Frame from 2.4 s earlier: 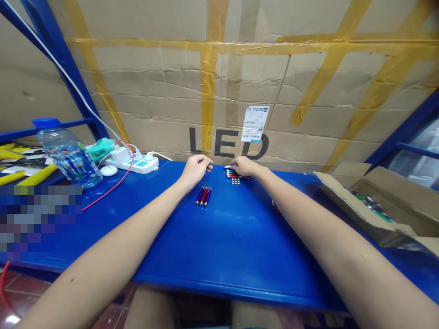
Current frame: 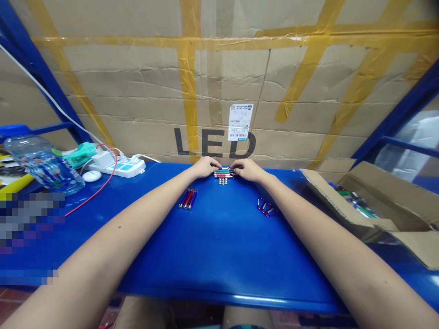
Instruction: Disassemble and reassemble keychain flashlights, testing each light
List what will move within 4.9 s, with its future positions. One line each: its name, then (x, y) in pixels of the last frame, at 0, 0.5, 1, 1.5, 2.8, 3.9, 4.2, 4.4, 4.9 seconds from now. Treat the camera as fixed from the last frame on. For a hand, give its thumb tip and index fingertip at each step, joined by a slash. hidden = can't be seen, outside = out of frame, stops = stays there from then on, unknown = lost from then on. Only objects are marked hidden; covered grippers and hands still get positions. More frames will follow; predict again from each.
purple keychain flashlight: (193, 199) (193, 199) (193, 199) (194, 196) (242, 193) (234, 194) stops
left hand: (218, 168)/(223, 169) (211, 163)/(217, 164) (196, 183)/(199, 187) (196, 187)/(196, 190) (216, 187)/(221, 192) (208, 186)/(208, 187) (213, 186)/(212, 189) (230, 187)/(233, 189) (229, 191)/(233, 193)
right hand: (236, 170)/(229, 169) (236, 170)/(230, 169) (227, 181)/(218, 182) (198, 202)/(193, 199) (243, 198)/(242, 194) (233, 199)/(231, 196) (232, 198)/(225, 196) (232, 199)/(230, 200) (233, 200)/(229, 199)

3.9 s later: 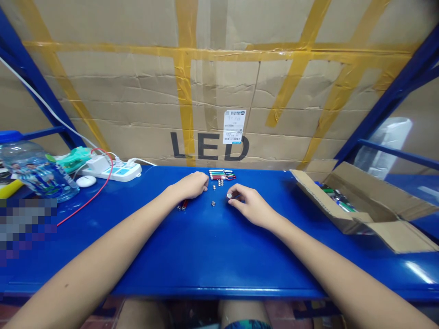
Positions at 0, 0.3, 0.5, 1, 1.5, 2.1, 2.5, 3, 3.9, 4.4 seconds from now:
left hand: (205, 188)/(205, 189) (210, 188)/(210, 190) (227, 189)/(230, 190) (226, 192)/(230, 194) (212, 186)/(215, 190) (219, 186)/(220, 187) (228, 194)/(234, 196) (215, 187)/(215, 193) (213, 199)/(212, 195) (229, 185)/(233, 186)

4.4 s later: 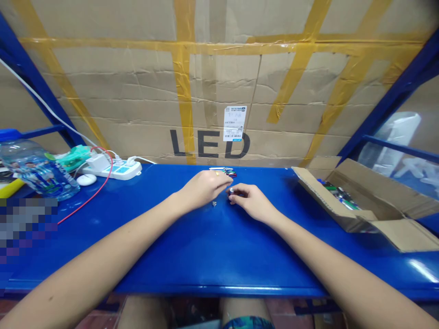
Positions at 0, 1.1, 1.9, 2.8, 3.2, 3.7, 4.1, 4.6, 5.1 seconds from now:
purple keychain flashlight: (231, 193) (209, 173) (223, 190) (228, 192) (228, 194) (229, 191) (228, 189) (224, 187) (219, 186)
purple carabiner clip: hidden (255, 200) hidden hidden hidden hidden hidden (254, 200) (230, 193)
small silver end cap: (214, 204) (214, 205) (232, 189) (235, 194) (234, 194) (234, 192) (235, 190) (231, 187) (231, 188)
left hand: (229, 183)/(233, 184) (214, 167)/(218, 167) (230, 192)/(231, 191) (230, 194)/(231, 194) (228, 196)/(228, 196) (230, 193)/(231, 195) (231, 191)/(231, 192) (228, 189)/(228, 190) (224, 187)/(226, 183)
right hand: (230, 197)/(228, 197) (215, 204)/(214, 208) (236, 187)/(236, 192) (230, 192)/(237, 195) (230, 193)/(236, 195) (233, 192)/(237, 194) (235, 188)/(238, 190) (250, 200)/(254, 205) (234, 195)/(234, 199)

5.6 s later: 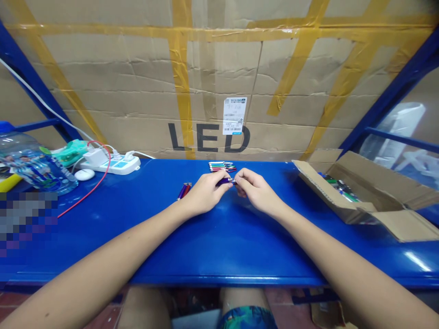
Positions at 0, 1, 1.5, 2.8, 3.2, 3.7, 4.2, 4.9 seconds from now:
left hand: (232, 184)/(228, 187) (228, 178)/(227, 176) (230, 180)/(229, 184) (204, 148)/(225, 158) (202, 149)/(223, 159) (202, 150)/(222, 159) (202, 150)/(223, 160) (205, 152)/(225, 162)
right hand: (234, 176)/(239, 184) (239, 177)/(243, 182) (237, 179)/(239, 184) (231, 182)/(233, 189) (230, 182)/(235, 190) (228, 187)/(231, 194) stops

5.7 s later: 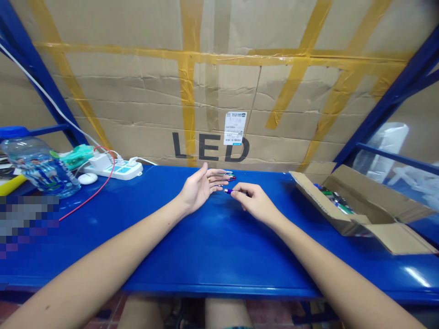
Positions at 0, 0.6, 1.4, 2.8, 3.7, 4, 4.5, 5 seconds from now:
silver keychain flashlight: hidden hidden hidden (217, 169) hidden hidden (219, 180) (220, 187)
purple keychain flashlight: (230, 192) (230, 189) (229, 191) (225, 161) (222, 168) (222, 170) (220, 177) (221, 184)
bunch of colored keychain flashlights: (228, 176) (228, 176) (228, 176) (228, 176) (228, 176) (228, 176) (220, 184) (221, 193)
left hand: (207, 161)/(226, 171) (206, 161)/(225, 171) (207, 160)/(225, 171) (217, 161)/(221, 163) (220, 170)/(223, 169) (219, 172)/(221, 171) (221, 179)/(224, 178) (221, 187)/(223, 186)
right hand: (231, 192)/(233, 199) (231, 191)/(233, 197) (230, 192)/(231, 198) (233, 160)/(233, 159) (227, 168)/(221, 169) (226, 171)/(218, 172) (226, 179)/(219, 178) (228, 187)/(220, 185)

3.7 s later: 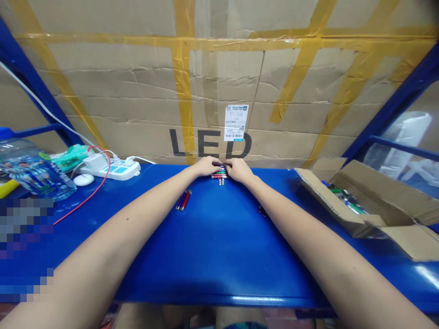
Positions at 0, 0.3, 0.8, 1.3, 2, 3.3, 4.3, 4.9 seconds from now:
purple keychain flashlight: (222, 165) (222, 168) (220, 176) (221, 184) (219, 184) (219, 184) hidden hidden
red keychain flashlight: (187, 200) (187, 200) (187, 200) (187, 200) (187, 200) (241, 197) (246, 192) (247, 192)
bunch of colored keychain flashlights: (219, 174) (219, 174) (220, 184) (221, 192) (235, 190) stops
small silver end cap: hidden hidden hidden hidden hidden (211, 218) (221, 223) (221, 223)
left hand: (221, 168)/(224, 166) (219, 170)/(222, 169) (222, 178)/(225, 176) (222, 187)/(224, 186) (198, 178)/(202, 179) (212, 219)/(209, 221) (234, 201)/(232, 203) (232, 207)/(233, 212)
right hand: (228, 165)/(222, 166) (227, 169)/(219, 169) (227, 177)/(220, 176) (229, 186)/(221, 184) (237, 178)/(231, 180) (248, 207)/(244, 199) (248, 196)/(243, 195) (249, 195)/(244, 193)

